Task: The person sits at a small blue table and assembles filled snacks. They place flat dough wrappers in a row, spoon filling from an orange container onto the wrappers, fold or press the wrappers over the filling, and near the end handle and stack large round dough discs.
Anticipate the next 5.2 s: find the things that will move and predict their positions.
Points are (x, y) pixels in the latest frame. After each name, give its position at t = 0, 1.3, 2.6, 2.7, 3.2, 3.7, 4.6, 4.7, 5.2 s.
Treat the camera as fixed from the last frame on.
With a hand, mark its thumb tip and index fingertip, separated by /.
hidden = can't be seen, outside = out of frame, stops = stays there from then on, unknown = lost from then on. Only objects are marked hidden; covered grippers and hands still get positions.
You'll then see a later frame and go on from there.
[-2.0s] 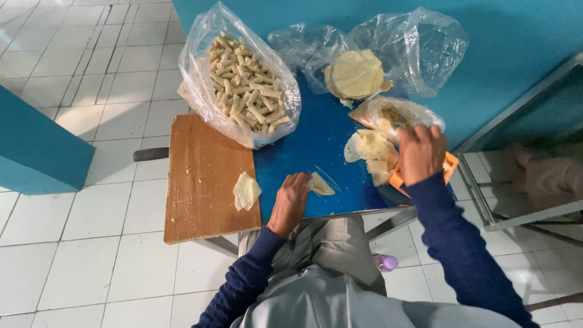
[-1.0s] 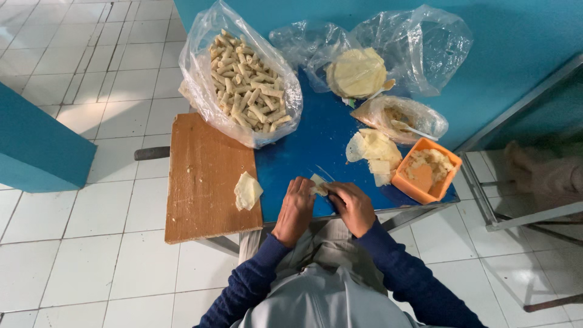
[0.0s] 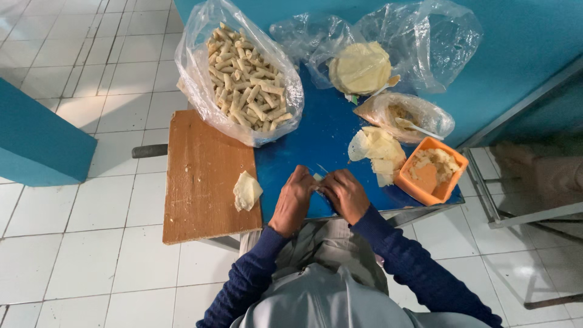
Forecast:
small dough wrapper piece: (247, 190) (247, 190) (262, 179) (280, 177) (307, 182) (304, 181) (308, 176) (304, 180) (305, 180)
left hand: (314, 188)/(316, 185) (312, 177)/(313, 177) (261, 180)/(256, 180) (279, 180)/(271, 175) (303, 183)/(293, 174) (298, 184)/(290, 174) (311, 203)/(304, 179) (311, 206)/(305, 182) (303, 205)/(305, 190)
right hand: (322, 187)/(323, 183) (329, 180)/(323, 171) (289, 147)/(283, 144) (287, 177)/(290, 167) (315, 179)/(316, 179) (352, 152)/(351, 151) (320, 166)/(321, 163) (314, 178)/(315, 175) (319, 193)/(312, 186)

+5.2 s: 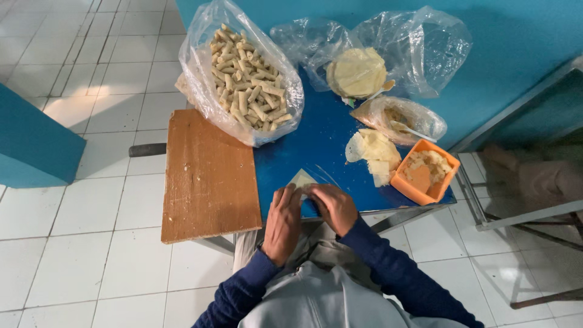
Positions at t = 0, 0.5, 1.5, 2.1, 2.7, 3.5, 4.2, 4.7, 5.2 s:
white plastic spoon: (412, 131) (412, 131) (412, 131) (412, 131) (412, 131) (398, 127) (401, 129) (402, 126) (406, 125)
left hand: (300, 206)/(302, 191) (293, 211)/(298, 191) (294, 207)/(294, 188) (302, 205)/(299, 189) (300, 202)/(297, 189) (294, 195)/(296, 189) (289, 194)/(282, 184) (290, 191)/(288, 185) (291, 192)/(286, 179)
right hand: (316, 195)/(309, 188) (432, 179)/(417, 173) (388, 175)/(369, 166) (322, 179)/(307, 173) (321, 181)/(300, 167) (399, 121)/(396, 123) (406, 127)/(404, 128) (412, 126)/(409, 127) (416, 125)/(412, 125)

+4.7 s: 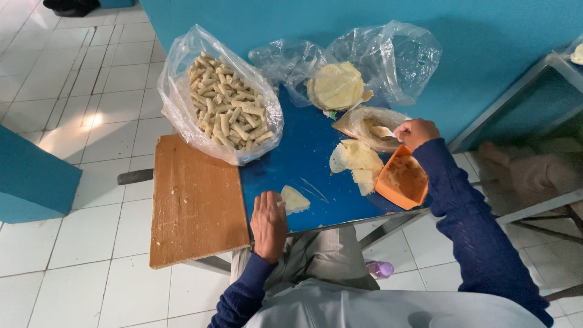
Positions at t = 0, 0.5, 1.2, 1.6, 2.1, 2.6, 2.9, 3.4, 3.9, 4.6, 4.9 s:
white plastic spoon: (387, 133) (390, 132) (308, 198) (307, 201) hidden hidden hidden hidden hidden hidden hidden
left hand: (281, 205)/(279, 199) (282, 207)/(276, 194) (281, 202)/(278, 189) (280, 202)/(277, 188) (282, 203)/(279, 189) (288, 203)/(285, 191) (292, 206)/(288, 192) (298, 217)/(292, 200) (288, 200)/(290, 197) (288, 195)/(288, 196) (285, 193)/(286, 193)
right hand: (397, 132)/(395, 133) (401, 131)/(398, 131) (317, 198)/(315, 195) (325, 207)/(320, 201) (374, 131)/(371, 126) (313, 200)/(315, 196) (312, 200)/(308, 193) (305, 198)/(306, 196) (302, 202)/(297, 196) (296, 195)/(297, 192) (296, 197)/(297, 191)

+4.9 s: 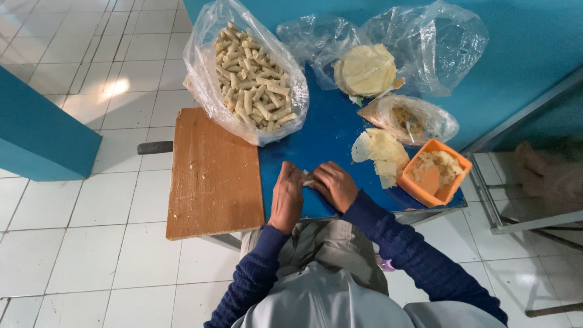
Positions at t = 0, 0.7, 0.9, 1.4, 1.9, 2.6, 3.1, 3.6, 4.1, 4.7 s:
small dough wrapper piece: (306, 179) (303, 168) (300, 167) hidden hidden hidden hidden hidden hidden hidden
stack of round dough wrappers: (366, 70) (366, 70) (366, 70) (366, 70) (366, 70) (363, 71) (364, 73) (363, 73) (384, 43) (329, 175)
left hand: (300, 177)/(301, 178) (297, 177)/(301, 163) (297, 177)/(295, 158) (299, 179)/(292, 163) (305, 183)/(302, 171) (307, 184)/(302, 172) (307, 185)/(302, 174) (307, 187)/(303, 174) (307, 183)/(302, 171) (297, 179)/(314, 157)
right hand: (310, 183)/(313, 176) (316, 176)/(307, 164) (312, 173)/(302, 158) (287, 77)/(287, 62) (361, 92)/(355, 62) (365, 78)/(360, 68) (365, 79)/(396, 46) (360, 73)/(396, 39) (382, 31)/outside (333, 164)/(312, 119)

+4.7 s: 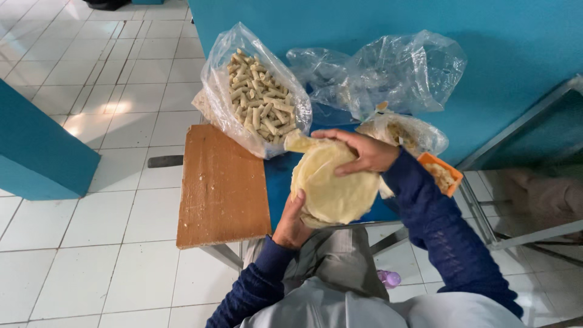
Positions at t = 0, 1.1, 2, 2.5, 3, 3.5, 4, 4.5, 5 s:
stack of round dough wrappers: (334, 182) (314, 190) (238, 242) (211, 249) (280, 273) (254, 212) (286, 198) stops
single round dough wrapper: hidden hidden (312, 225) (339, 194) (318, 146) (301, 185) (307, 184) stops
left hand: (300, 191)/(315, 171) (312, 203)/(298, 181) (201, 236)/(210, 210) (179, 232)/(186, 221) (254, 247)/(264, 232) (230, 224)/(228, 197) (275, 211)/(273, 183) (288, 207)/(272, 179) (281, 205)/(276, 181)
right hand: (334, 176)/(314, 135) (315, 190)/(321, 184) (340, 200)/(329, 195) (361, 185)/(350, 174) (324, 164)/(318, 156) (315, 194)/(306, 183) (284, 212)/(297, 191) (295, 204)/(296, 204) (291, 202)/(294, 202)

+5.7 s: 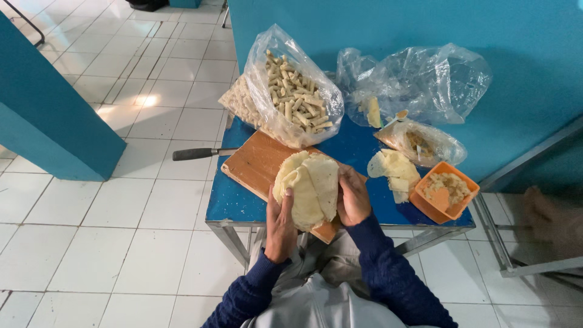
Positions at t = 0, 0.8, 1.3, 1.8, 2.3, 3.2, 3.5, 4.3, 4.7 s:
stack of round dough wrappers: (305, 190) (259, 206) (254, 203) (278, 201) (281, 204) (276, 214) (280, 223) (240, 214) (245, 207)
single round dough wrapper: (321, 187) (381, 163) (319, 178) (319, 176) (319, 176) (319, 176) (319, 176) (319, 176) hidden
single round dough wrapper: hidden hidden hidden hidden (295, 197) (299, 198) (306, 200) (365, 215) (316, 178)
left hand: (288, 189)/(290, 173) (228, 208)/(241, 193) (229, 217)/(240, 198) (281, 225)/(266, 191) (272, 206)/(266, 192) (254, 205)/(257, 193) (252, 201)/(258, 189) (213, 200)/(221, 186) (215, 203)/(228, 190)
right hand: (340, 171)/(332, 166) (389, 161)/(387, 152) (314, 202)/(303, 187) (289, 213)/(295, 198) (315, 189)/(311, 186) (321, 197)/(316, 186) (338, 190)/(323, 182) (377, 203)/(367, 201) (329, 181)/(326, 171)

